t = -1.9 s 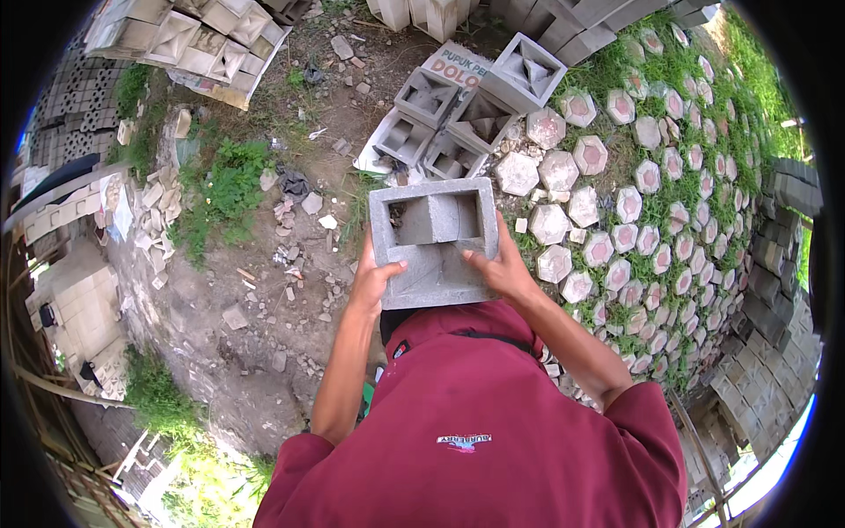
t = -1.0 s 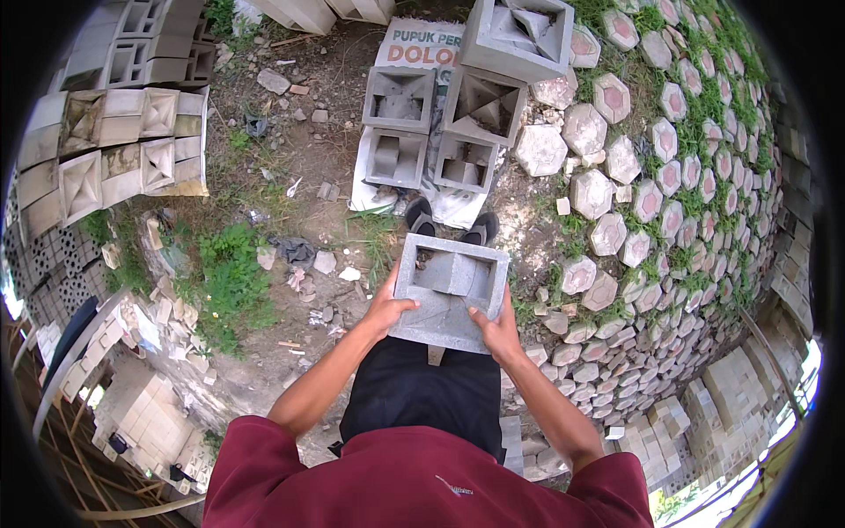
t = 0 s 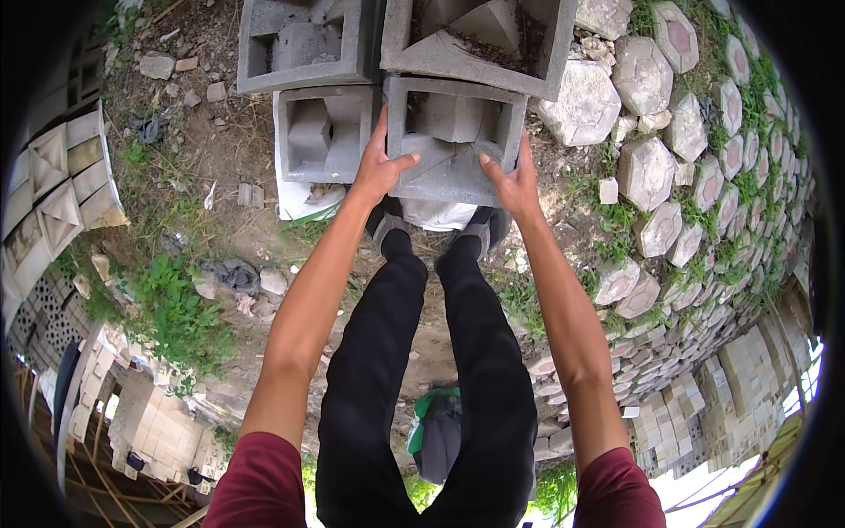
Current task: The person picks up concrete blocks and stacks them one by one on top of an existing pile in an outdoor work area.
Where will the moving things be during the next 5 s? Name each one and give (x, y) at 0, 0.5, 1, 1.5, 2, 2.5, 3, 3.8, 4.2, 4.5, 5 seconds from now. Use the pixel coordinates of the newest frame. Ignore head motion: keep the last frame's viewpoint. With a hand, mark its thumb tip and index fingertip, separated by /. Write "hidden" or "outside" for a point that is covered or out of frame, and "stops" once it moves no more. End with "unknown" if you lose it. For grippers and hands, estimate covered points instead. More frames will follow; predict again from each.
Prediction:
gray concrete breeze block with wedge pattern: (453, 140) (461, 132) (467, 129) (467, 129) (467, 129) (467, 129) hidden hidden hidden hidden hidden
left hand: (417, 159)/(389, 104) (422, 153)/(388, 109) (459, 525)/(463, 497) unknown
right hand: (484, 157)/(514, 124) (489, 179)/(526, 144) (628, 481)/(623, 464) outside outside outside/(708, 525) unknown

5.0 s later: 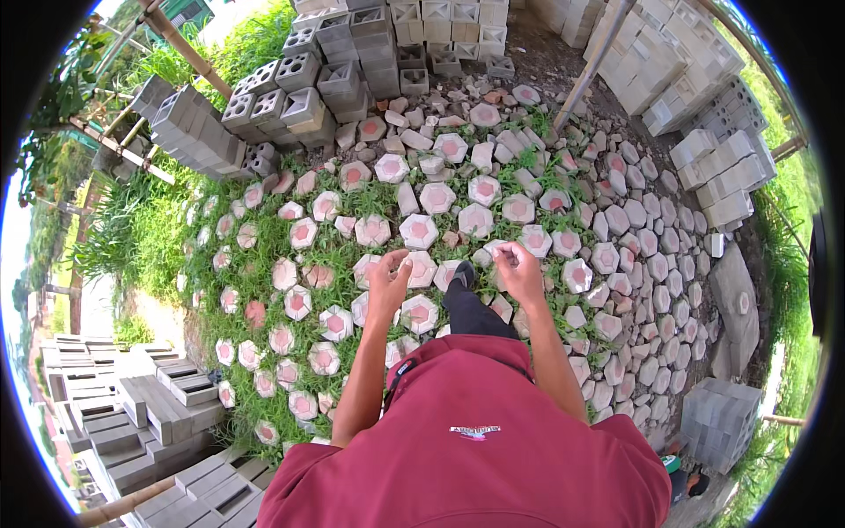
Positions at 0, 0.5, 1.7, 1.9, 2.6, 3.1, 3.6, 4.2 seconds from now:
left hand: (409, 262)/(406, 252) (416, 149)/(410, 143) (407, 52)/(404, 53) (413, 42)/(409, 44) (403, 37)/(400, 40) (385, 15)/(382, 18) outside/(366, 4) (370, 8)/(361, 16)
right hand: (497, 251)/(498, 250) (477, 135)/(478, 138) (444, 38)/(446, 41) (432, 27)/(434, 30) (417, 15)/(418, 17) (408, 2)/(410, 5) outside (372, 1)/(375, 7)

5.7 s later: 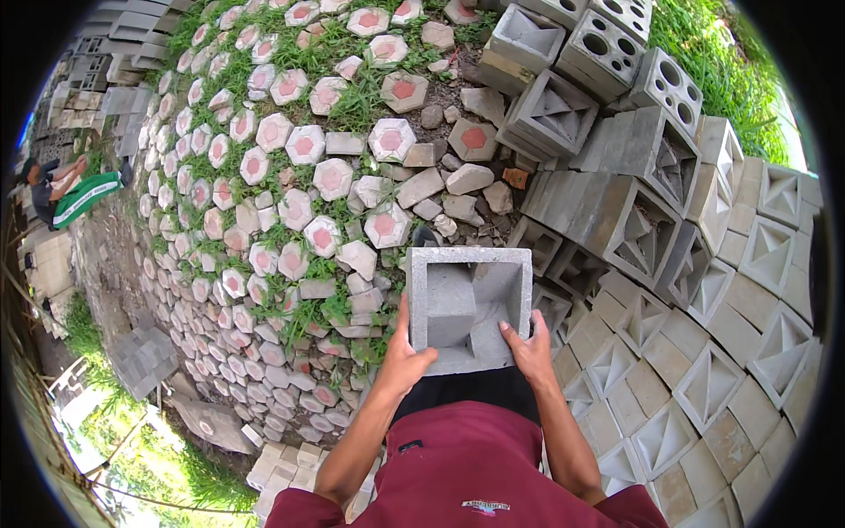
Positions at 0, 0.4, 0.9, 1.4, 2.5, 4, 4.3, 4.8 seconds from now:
gray concrete breeze block with curved pattern: (470, 309) (408, 270) (296, 218) (212, 121) (106, 125) (77, 162) (73, 166) (65, 160)
left hand: (432, 355)/(408, 296) (353, 331)/(322, 286) (216, 268)/(229, 262) (146, 192)/(168, 181) (74, 154)/(83, 166) (66, 180)/(72, 185) (63, 182)/(68, 186) (57, 175)/(61, 179)
right hand: (506, 326)/(516, 321) (415, 284)/(418, 270) (260, 209)/(279, 183) (168, 95)/(183, 91) (90, 107)/(95, 104) (67, 152)/(72, 149) (65, 156)/(70, 153) (60, 150)/(66, 148)

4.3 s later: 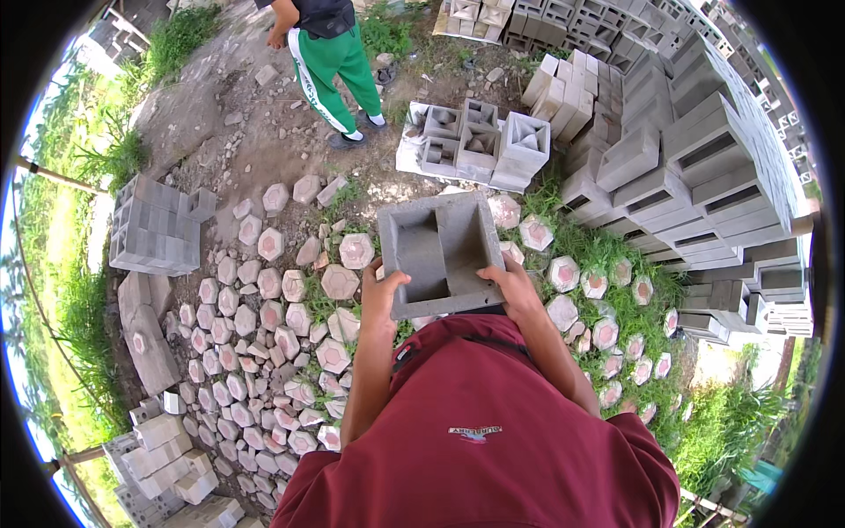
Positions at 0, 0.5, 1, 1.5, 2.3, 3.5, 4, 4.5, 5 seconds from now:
gray concrete breeze block with curved pattern: (442, 255) (440, 113) (453, 63) (439, 61) (432, 120) (484, 141) (489, 134) stops
left hand: (406, 275)/(389, 258) (407, 135)/(391, 131) (422, 70)/(416, 67) (420, 57)/(432, 55) (423, 107)/(436, 108) (477, 129)/(486, 132) (460, 95)/(462, 99) (457, 94)/(454, 97) (432, 151)/(426, 155)
right hand: (484, 271)/(482, 255) (478, 126)/(476, 132) (473, 86)/(483, 95) (436, 84)/(449, 93) (416, 144)/(426, 161) (470, 154)/(475, 168) (448, 124)/(451, 131) (396, 134)/(397, 135) (358, 186)/(360, 190)

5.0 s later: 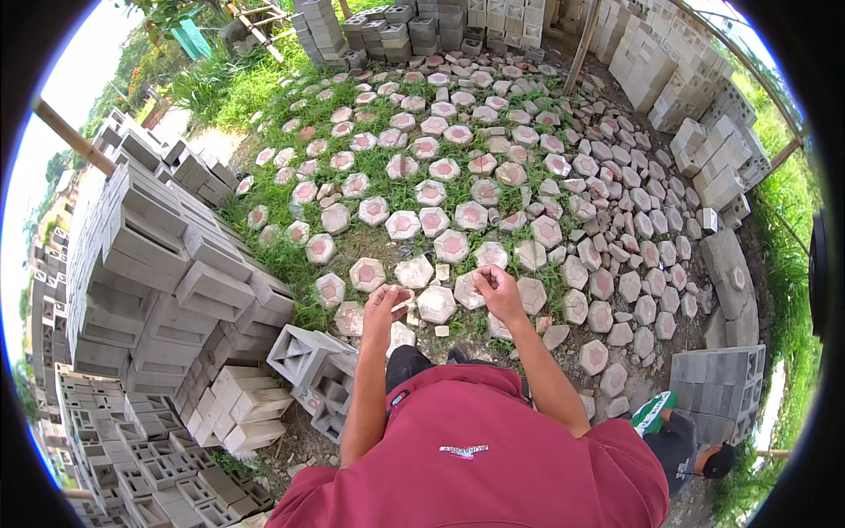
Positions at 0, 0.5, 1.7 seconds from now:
left hand: (392, 289)/(399, 291) (417, 223)/(422, 226) (413, 64)/(415, 68)
right hand: (477, 276)/(476, 278) (483, 230)/(483, 233) (471, 68)/(473, 72)

